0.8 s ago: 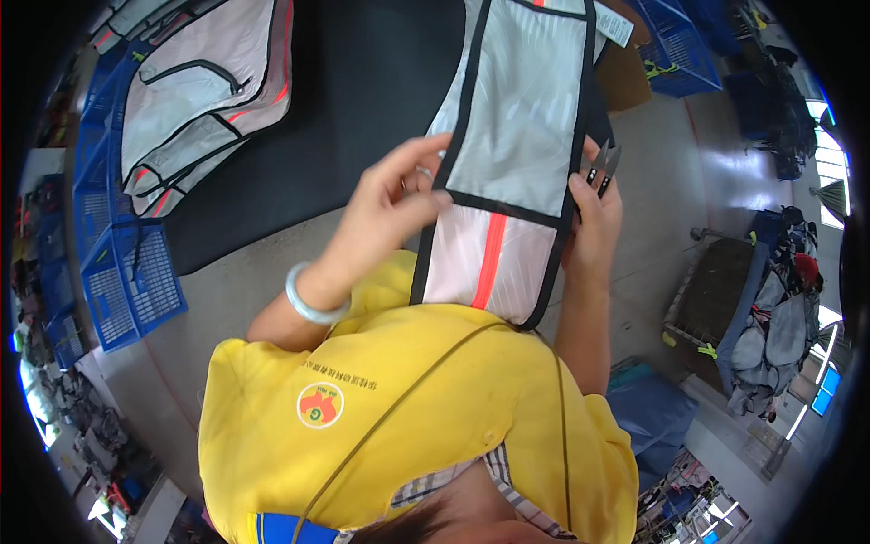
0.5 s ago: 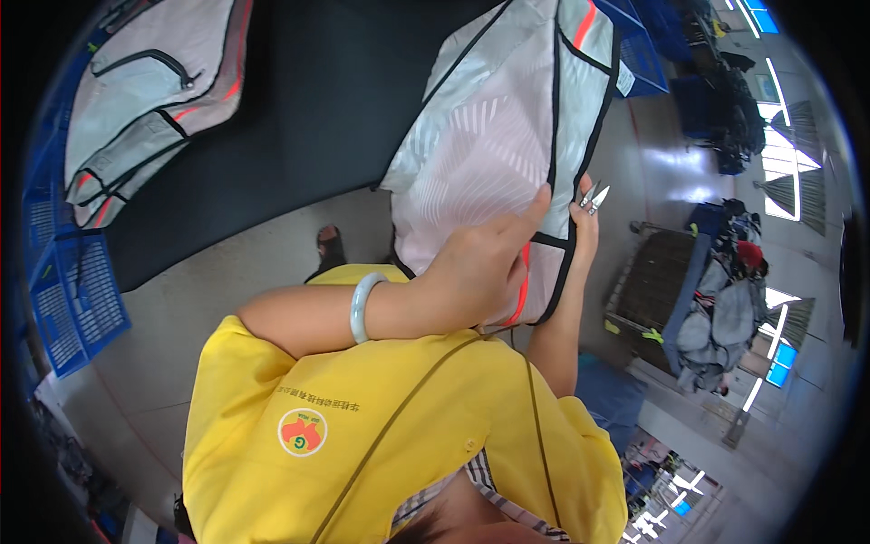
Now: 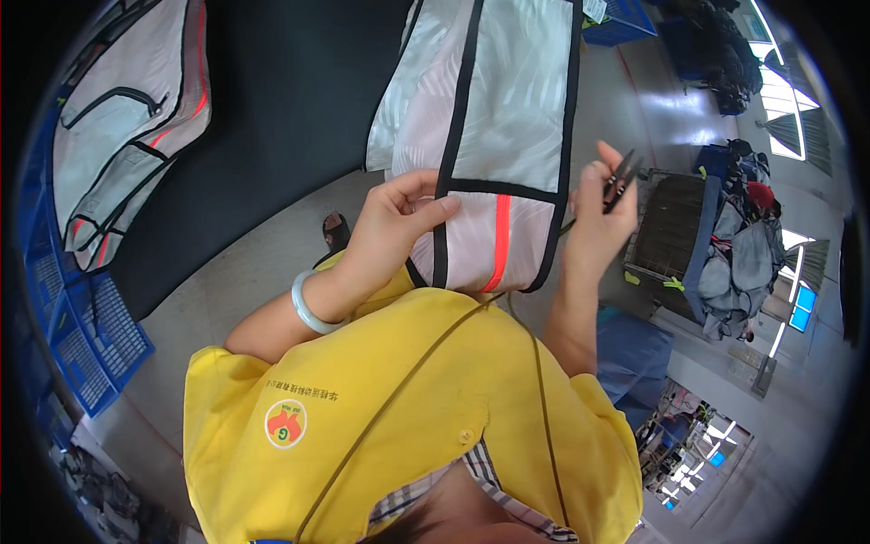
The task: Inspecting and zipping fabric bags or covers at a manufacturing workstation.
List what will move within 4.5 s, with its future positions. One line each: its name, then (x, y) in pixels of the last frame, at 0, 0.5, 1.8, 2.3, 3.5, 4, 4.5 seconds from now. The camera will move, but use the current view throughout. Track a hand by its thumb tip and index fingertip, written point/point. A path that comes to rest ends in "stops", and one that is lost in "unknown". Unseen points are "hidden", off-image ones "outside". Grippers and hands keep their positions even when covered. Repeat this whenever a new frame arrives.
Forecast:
pink and grey fabric bag with black trim: (483, 129) (464, 124) (337, 102) (326, 116) (470, 28) (419, 30) (382, 17)
black thread snips: (620, 181) (453, 182) (453, 166) hidden hidden hidden hidden
left hand: (455, 204)/(461, 189) (426, 199)/(430, 182) (218, 174)/(228, 165) (235, 102)/(231, 112) (203, 19)/(159, 6) (227, 21)/outside (241, 31)/(217, 2)
right hand: (584, 168)/(585, 149) (447, 194)/(449, 174) (430, 177)/(418, 175) (458, 144)/(449, 149) (526, 111)/(511, 110) (518, 89)/(503, 86) (515, 82)/(512, 102)

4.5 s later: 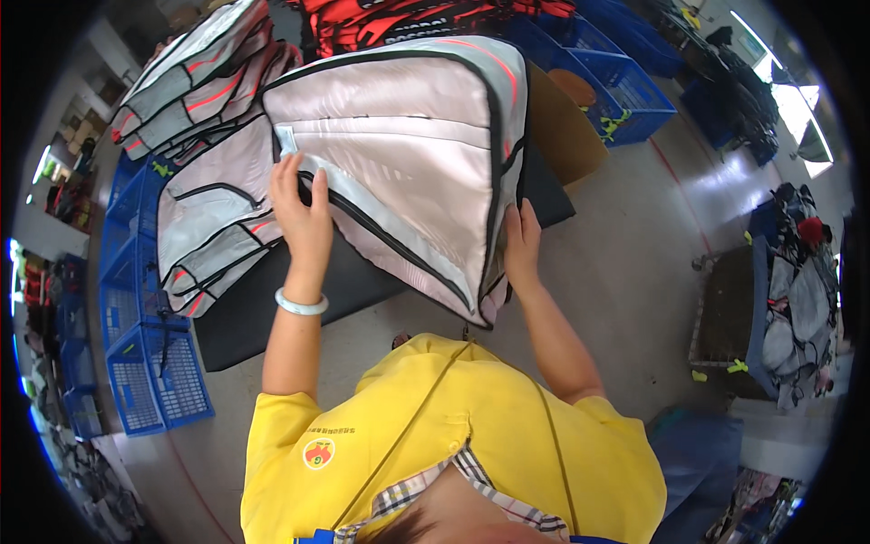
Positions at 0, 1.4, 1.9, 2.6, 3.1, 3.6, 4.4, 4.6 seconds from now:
pink and grey fabric bag with black trim: (401, 170) (416, 216) (419, 201) (402, 217) (389, 230) (376, 207) (168, 221) (190, 214)
left hand: (316, 177)/(300, 155) (388, 294)/(367, 303) (386, 303)/(367, 314) (366, 275)/(366, 270) (322, 252)/(331, 248) (322, 270)/(313, 252) (221, 203)/(207, 224) (242, 199)/(242, 195)
right hand: (509, 204)/(512, 220) (466, 136)/(476, 106) (470, 98)/(474, 92) (457, 349)/(466, 347) (470, 288)/(458, 294) (467, 270)/(468, 265) (422, 303)/(410, 272) (493, 413)/(499, 399)

